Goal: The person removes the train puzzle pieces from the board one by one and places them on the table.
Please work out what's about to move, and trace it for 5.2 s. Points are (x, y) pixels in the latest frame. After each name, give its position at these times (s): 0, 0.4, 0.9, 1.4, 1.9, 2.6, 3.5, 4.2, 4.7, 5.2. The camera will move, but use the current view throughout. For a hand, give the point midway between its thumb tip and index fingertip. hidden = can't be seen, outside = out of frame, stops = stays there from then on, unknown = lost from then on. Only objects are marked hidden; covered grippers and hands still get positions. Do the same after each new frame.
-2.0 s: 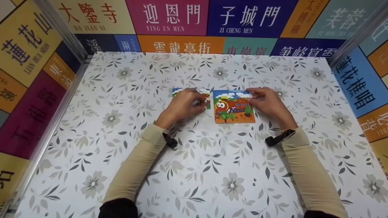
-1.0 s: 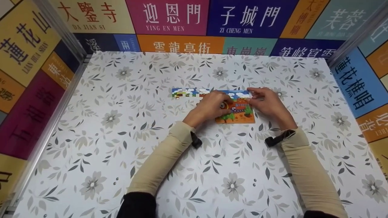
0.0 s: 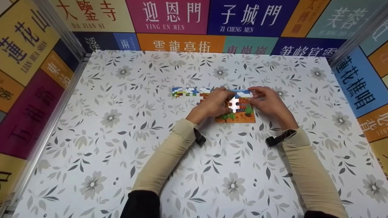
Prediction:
red train body puzzle piece: (233, 104) (233, 104) (232, 103) (231, 103) (227, 99) (206, 96) (190, 101) stops
left hand: (238, 99) (238, 99) (237, 97) (237, 101) (232, 95) (211, 93) (192, 100) (194, 100) (205, 99) (225, 105)

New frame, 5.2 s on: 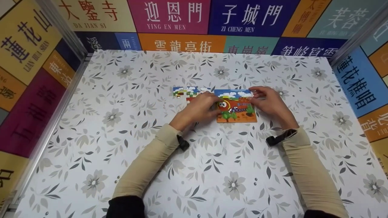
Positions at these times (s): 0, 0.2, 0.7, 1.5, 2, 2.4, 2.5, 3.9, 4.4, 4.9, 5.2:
train face puzzle piece: (223, 105) (223, 105) (223, 105) (223, 104) (224, 104) (223, 103) (223, 103) (211, 94) (195, 93) (185, 95) (179, 98)
left hand: (226, 104) (230, 105) (229, 104) (229, 103) (229, 103) (230, 102) (230, 102) (215, 92) (199, 90) (187, 93) (183, 96)

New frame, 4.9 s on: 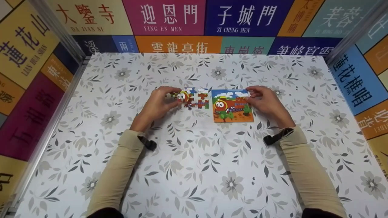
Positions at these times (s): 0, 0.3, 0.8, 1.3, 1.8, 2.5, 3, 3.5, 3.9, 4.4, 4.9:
train face puzzle piece: (182, 96) (176, 99) (176, 102) stops
left hand: (184, 94) (180, 97) (180, 103) (179, 103) (185, 100) (218, 104) (238, 111) (247, 114) (249, 112) (249, 108) (249, 109)

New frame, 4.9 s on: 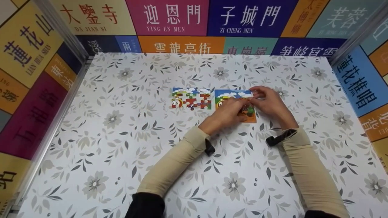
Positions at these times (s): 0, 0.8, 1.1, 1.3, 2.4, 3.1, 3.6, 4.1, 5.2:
orange corner puzzle piece with cactus: (249, 113) (249, 110) (245, 107) (239, 106) (209, 106) (206, 115) (207, 115) (207, 115) hidden
left hand: (252, 109) (253, 107) (249, 103) (243, 104) (213, 103) (211, 114) (211, 115) (211, 114) (232, 114)

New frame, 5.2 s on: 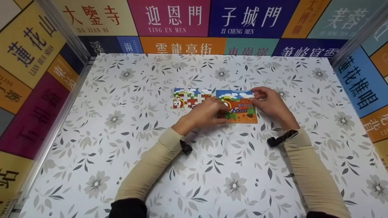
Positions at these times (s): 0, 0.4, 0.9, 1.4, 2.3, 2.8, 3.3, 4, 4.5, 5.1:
orange edge puzzle piece with green plant: (236, 117) (236, 117) (236, 117) (238, 117) (234, 116) (229, 110) (219, 106) (202, 111) (192, 115) (192, 116)
left hand: (233, 114) (244, 113) (247, 113) (248, 113) (245, 113) (237, 106) (222, 103) (207, 108) (199, 112) (199, 115)

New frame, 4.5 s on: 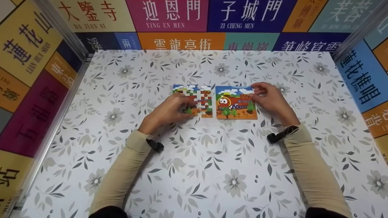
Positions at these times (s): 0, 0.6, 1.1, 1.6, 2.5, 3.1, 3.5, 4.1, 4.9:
green and orange corner puzzle piece: (223, 113) (223, 113) (223, 113) (223, 113) (223, 113) (223, 113) (224, 112) (223, 111) (215, 107)
left hand: (199, 109) (198, 111) (212, 110) (227, 108) (229, 110) (230, 107) (230, 107) (230, 108) (223, 101)

